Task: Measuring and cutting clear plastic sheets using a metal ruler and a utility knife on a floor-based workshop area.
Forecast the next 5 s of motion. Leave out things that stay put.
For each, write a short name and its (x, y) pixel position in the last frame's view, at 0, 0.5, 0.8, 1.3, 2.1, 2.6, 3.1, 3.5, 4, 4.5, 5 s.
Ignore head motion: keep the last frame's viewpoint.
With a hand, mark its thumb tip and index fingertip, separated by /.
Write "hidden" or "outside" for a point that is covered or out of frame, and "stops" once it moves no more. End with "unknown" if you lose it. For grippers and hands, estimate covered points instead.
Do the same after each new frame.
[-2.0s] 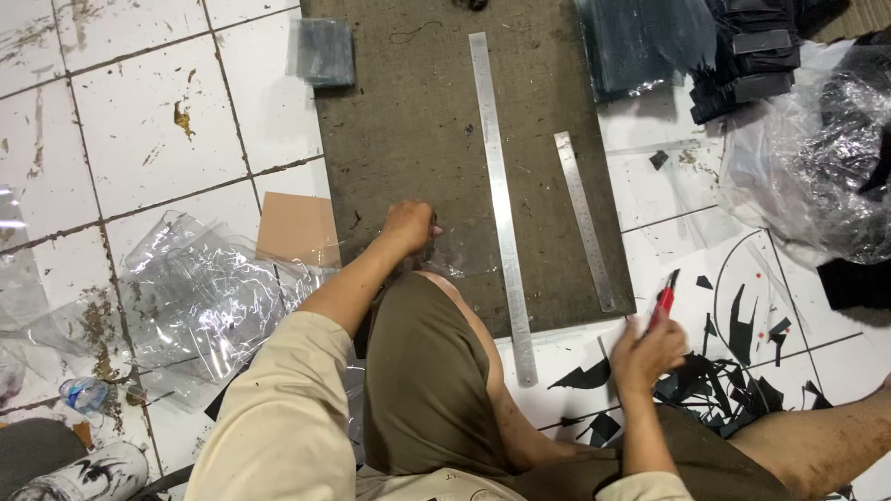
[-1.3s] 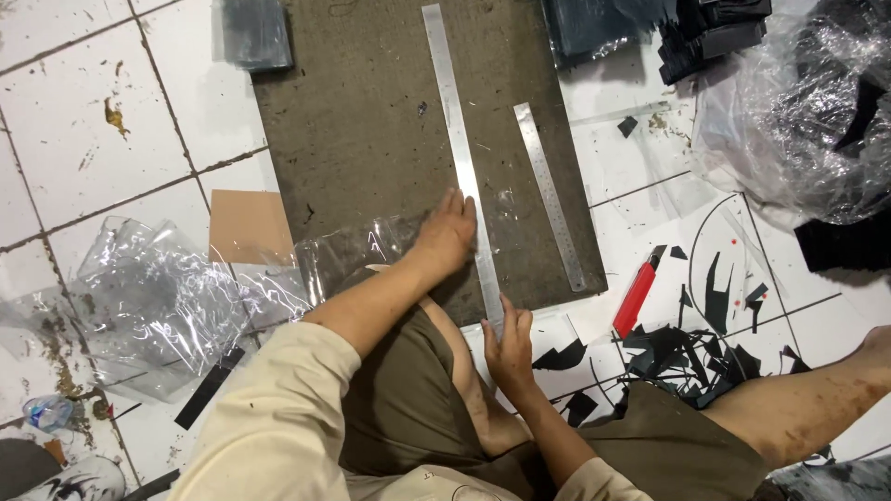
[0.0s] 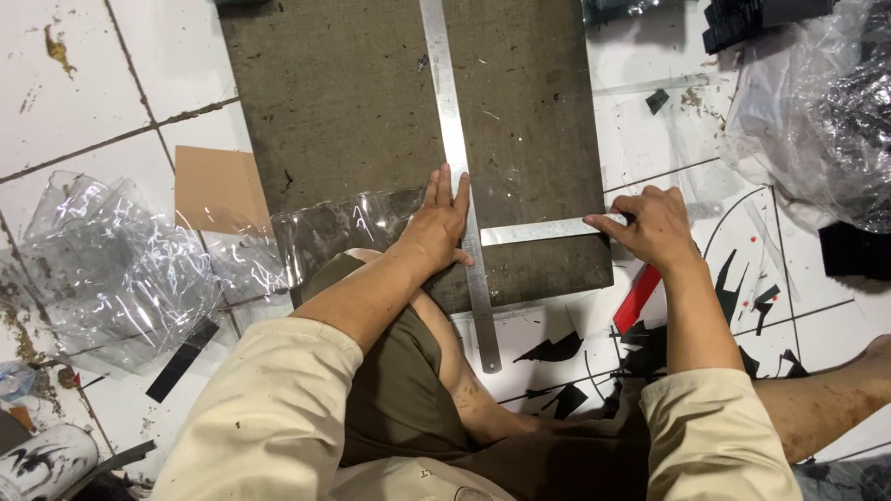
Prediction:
short steel ruler: (590, 224) (588, 219) (589, 219) (589, 217) (583, 170) (582, 167) (580, 148) (552, 178) stops
red utility knife: (638, 295) (638, 295) (638, 295) (638, 295) (638, 295) (638, 295) (638, 295) (641, 269) (523, 250) (456, 207) (484, 297)
left hand: (468, 268)/(463, 177) (468, 265)/(459, 173) (467, 265)/(466, 175) (468, 264)/(456, 174) (464, 265)/(452, 175) (465, 263)/(452, 174) (465, 264)/(452, 176) (460, 256)/(451, 179) (449, 228)/(450, 181) (453, 216)/(453, 180) (461, 212)/(454, 176)
right hand: (591, 220)/(616, 223) (583, 213)/(609, 217) (584, 212)/(609, 216) (583, 210)/(608, 213) (574, 165)/(600, 167) (570, 164)/(597, 165) (596, 161)/(600, 168) (612, 260)/(657, 253) (521, 261)/(533, 223) (480, 226)/(474, 191) (508, 324)/(499, 278)

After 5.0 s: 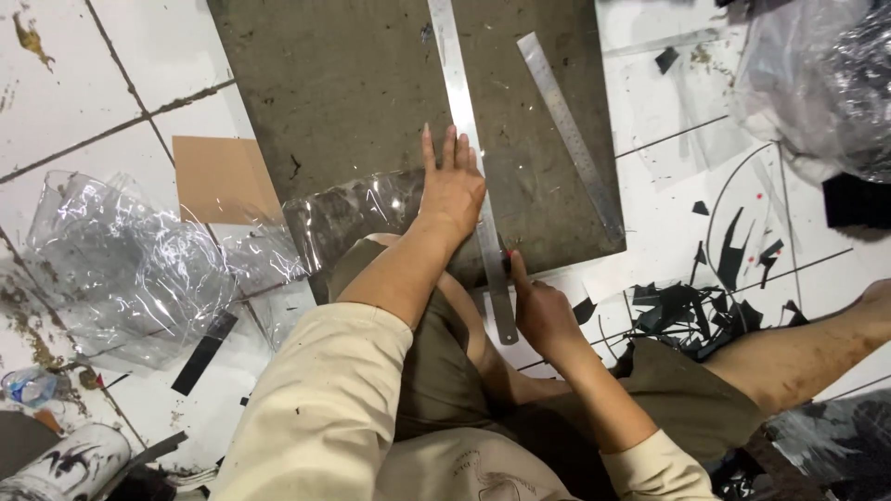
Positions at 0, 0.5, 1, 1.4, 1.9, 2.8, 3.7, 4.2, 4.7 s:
long steel ruler: (466, 134) (462, 138) (461, 135) (459, 135) (459, 137) (460, 135) (462, 174) stops
red utility knife: (510, 271) (493, 189) (512, 277) (493, 187) (505, 279) (501, 273) (535, 215) (660, 291) (640, 293)
long clear plastic strip: (341, 220) (340, 230) (340, 222) (338, 228) (336, 226) (334, 225) (310, 249) stops
small clear plastic rectangle: hidden hidden hidden hidden hidden hidden (425, 201) outside outside
left hand: (478, 189)/(469, 153) (471, 204)/(467, 161) (470, 222)/(462, 156) (471, 228)/(462, 163) (471, 228)/(463, 160) (468, 222)/(461, 162) (434, 166)/(442, 160) outside outside
right hand: (526, 297)/(516, 253) (501, 205)/(494, 171) (528, 301)/(513, 259) (501, 202)/(494, 166) (520, 303)/(511, 259) (517, 301)/(508, 256) (509, 200)/(523, 201) (645, 291)/(648, 298) (625, 296)/(635, 300)

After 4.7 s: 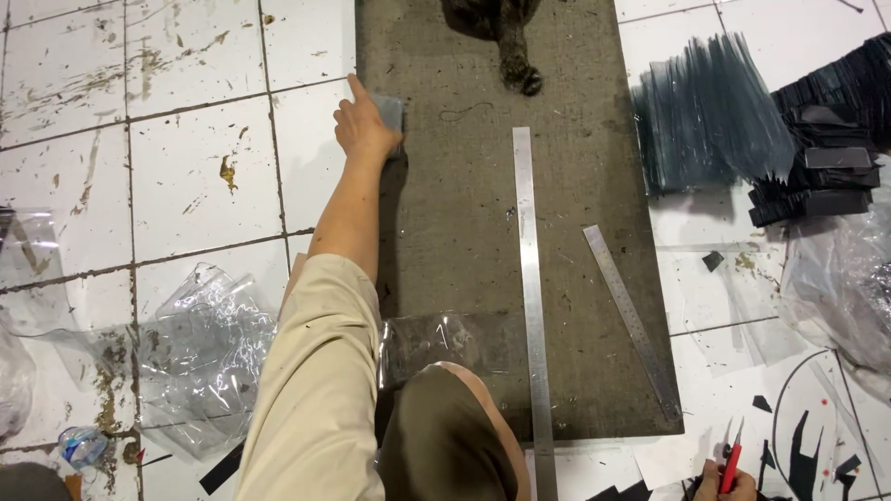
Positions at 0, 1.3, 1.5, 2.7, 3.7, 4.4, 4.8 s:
short steel ruler: (631, 321) (631, 321) (631, 321) (645, 328) (634, 326) (679, 376) (675, 372)
red utility knife: (731, 463) (737, 488) stops
long clear plastic strip: (404, 348) (364, 365) (370, 355) (403, 365) (403, 357) stops
small clear plastic rectangle: (386, 118) (362, 147) (362, 147) hidden hidden hidden hidden
left hand: (396, 141)/(348, 77) (490, 331)/(484, 322) (514, 326)/(509, 313) (541, 403)/(545, 327) (538, 403)/(543, 319) stops
right hand: (713, 463)/(725, 470) (540, 489)/(563, 458) (533, 477)/(556, 446) (627, 360)/(651, 348) (636, 352)/(646, 348) (651, 364)/(674, 368) (648, 362)/(670, 366)

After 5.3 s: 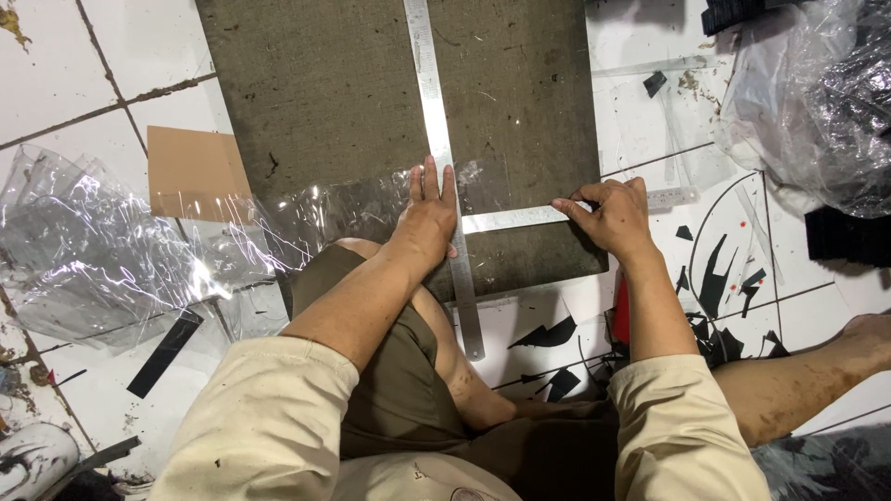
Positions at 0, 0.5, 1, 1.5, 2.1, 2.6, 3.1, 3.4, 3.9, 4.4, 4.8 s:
short steel ruler: (579, 210) (579, 209) (582, 188) (573, 161) (575, 160) (574, 158) (567, 171) (550, 181) stops
red utility knife: (621, 310) (621, 310) (621, 310) (621, 310) (621, 310) (621, 310) (621, 310) (613, 295) (636, 289) (458, 210) (458, 202)
left hand: (452, 260)/(445, 172) (454, 259)/(446, 170) (453, 259)/(441, 171) (450, 261)/(440, 172) (449, 261)/(439, 171) (450, 260)/(439, 171) (449, 261)/(439, 175) (448, 226)/(437, 176) (443, 210)/(439, 179) stops
right hand: (555, 202)/(573, 207) (555, 202)/(573, 205) (563, 183)/(581, 185) (548, 155)/(567, 157) (548, 157)/(568, 158) (545, 153)/(568, 157) (562, 180)/(572, 165) (621, 259)/(663, 261) (620, 292)/(632, 288) (469, 233)/(467, 196) (470, 228)/(464, 190)

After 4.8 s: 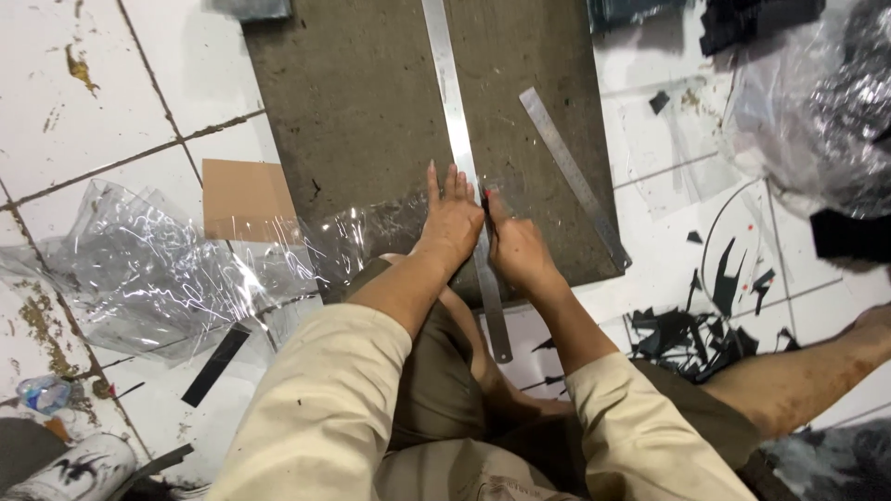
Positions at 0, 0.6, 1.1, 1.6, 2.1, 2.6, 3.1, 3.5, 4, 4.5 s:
long steel ruler: (462, 156) (466, 164) (466, 161) (466, 165) (468, 161) (470, 163) (467, 145) (463, 165) (467, 189) (467, 189)
red utility knife: (489, 205) (516, 275) (487, 216) (519, 263) (490, 226) (517, 249) (498, 253) (551, 228) (564, 230) (666, 288)
small clear plastic rectangle: hidden hidden hidden hidden hidden hidden hidden (505, 210) (488, 212) outside
left hand: (474, 214)/(469, 186) (468, 223)/(470, 191) (474, 217)/(471, 188) (468, 224)/(469, 193) (478, 214)/(474, 188) (470, 223)/(474, 192) (469, 201)/(471, 173) (469, 221)/(469, 191) (494, 212)/(488, 202) outside
right hand: (498, 231)/(490, 195) (534, 301)/(518, 259) (502, 238)/(495, 199) (523, 281)/(520, 237) (499, 254)/(496, 209) (520, 264)/(519, 223) (514, 285)/(504, 236) (529, 239)/(545, 237) (528, 228)/(545, 222) (651, 293)/(669, 294)

